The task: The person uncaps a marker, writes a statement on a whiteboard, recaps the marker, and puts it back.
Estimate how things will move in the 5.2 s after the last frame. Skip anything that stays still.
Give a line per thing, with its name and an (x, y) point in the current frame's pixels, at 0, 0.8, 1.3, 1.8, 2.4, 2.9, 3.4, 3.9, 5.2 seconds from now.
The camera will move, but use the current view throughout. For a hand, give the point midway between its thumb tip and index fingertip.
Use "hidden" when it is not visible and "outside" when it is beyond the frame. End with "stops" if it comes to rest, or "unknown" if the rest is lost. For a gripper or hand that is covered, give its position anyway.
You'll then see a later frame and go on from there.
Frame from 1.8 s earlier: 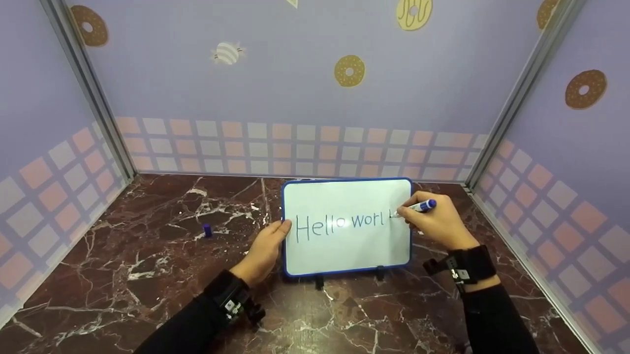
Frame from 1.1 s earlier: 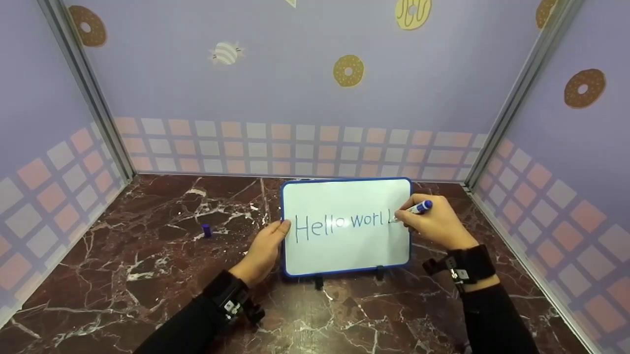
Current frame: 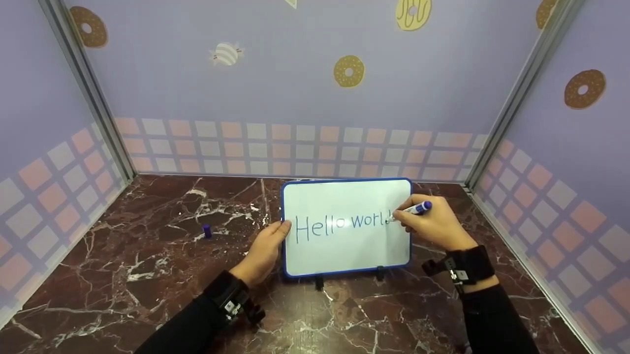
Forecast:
white and blue marker: (411, 211) (415, 209) (414, 210) (415, 210) (418, 209) stops
right hand: (394, 211) (397, 208) (398, 210) (398, 211) (400, 209) (408, 204) stops

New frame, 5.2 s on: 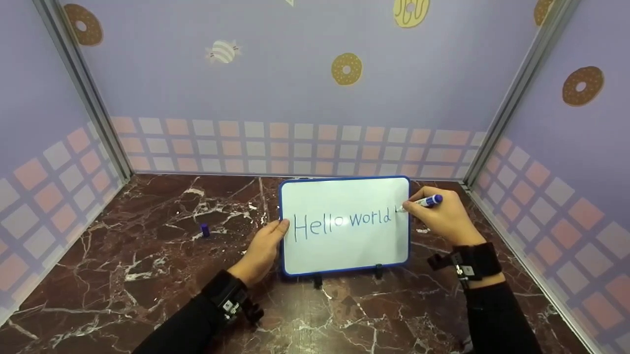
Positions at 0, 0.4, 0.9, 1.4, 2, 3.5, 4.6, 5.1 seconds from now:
white and blue marker: (420, 205) (420, 206) (419, 206) (422, 206) (419, 208) (419, 208) (400, 209) (390, 212)
left hand: (291, 219) (291, 219) (291, 219) (290, 219) (291, 218) (291, 219) (270, 208) (255, 199)
right hand: (404, 202) (403, 204) (403, 206) (404, 205) (402, 209) (401, 209) (381, 208) (373, 210)

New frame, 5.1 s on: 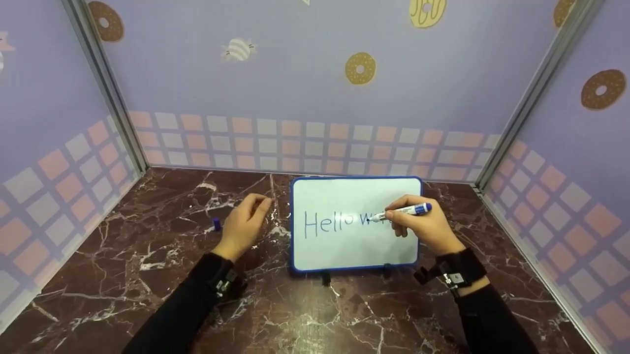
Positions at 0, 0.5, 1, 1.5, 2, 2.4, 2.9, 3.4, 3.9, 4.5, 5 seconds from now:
white and blue marker: (401, 212) (391, 216) (378, 218) (368, 222) (361, 227) (356, 230) (358, 229) (359, 226) (355, 231) (353, 236) (352, 238)
blue marker cap: (217, 224) hidden hidden hidden (214, 217) (229, 212) (261, 202) (295, 210) (314, 221) (317, 228) (320, 232)
left hand: (266, 195) (224, 189) (219, 202) (221, 213) (221, 217) (230, 210) (257, 194) (292, 204) (310, 217) (317, 226) (320, 230)
right hand: (384, 210) (375, 212) (368, 211) (362, 220) (357, 226) (355, 229) (358, 227) (361, 227) (358, 232) (354, 237) (351, 238)

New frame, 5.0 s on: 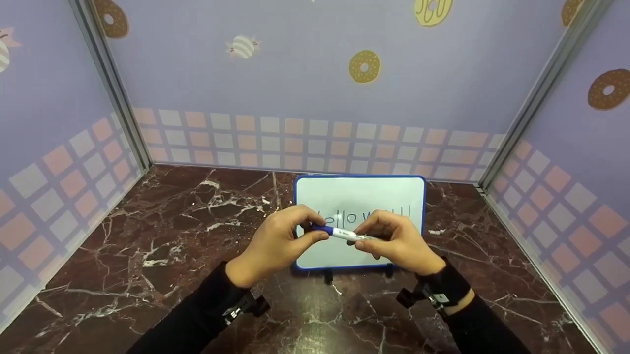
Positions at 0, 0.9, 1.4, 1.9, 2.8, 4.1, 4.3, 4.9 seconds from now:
white and blue marker: (355, 237) (366, 246) (364, 251) (363, 251) (359, 247) (409, 199) (420, 195) (443, 191)
blue marker cap: (324, 230) (335, 242) (334, 247) (333, 245) (328, 238) (387, 184) (398, 177) (422, 172)
left hand: (323, 228) (334, 241) (335, 245) (335, 244) (330, 236) (278, 189) (270, 186) (258, 186)
right hand: (354, 236) (357, 244) (354, 248) (353, 247) (346, 242) (404, 198) (414, 193) (435, 186)

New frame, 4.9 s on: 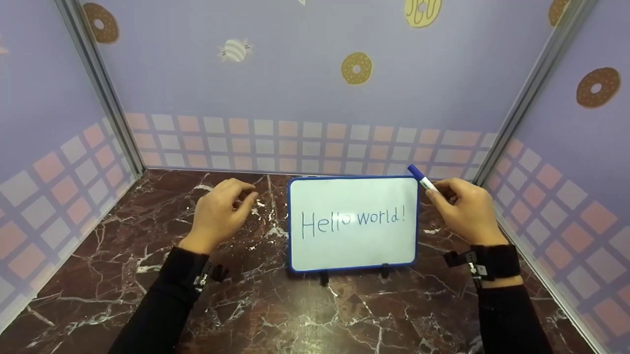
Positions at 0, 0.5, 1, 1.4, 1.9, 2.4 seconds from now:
white and blue marker: (436, 191) (448, 198) (448, 211) (447, 221) (447, 230) hidden
blue marker cap: (415, 172) (431, 180) (433, 197) (432, 210) (433, 220) hidden
left hand: (252, 189) (245, 193) (240, 201) (236, 208) (236, 209) unknown
right hand: (428, 186) (439, 193) (442, 208) (439, 219) (440, 229) unknown

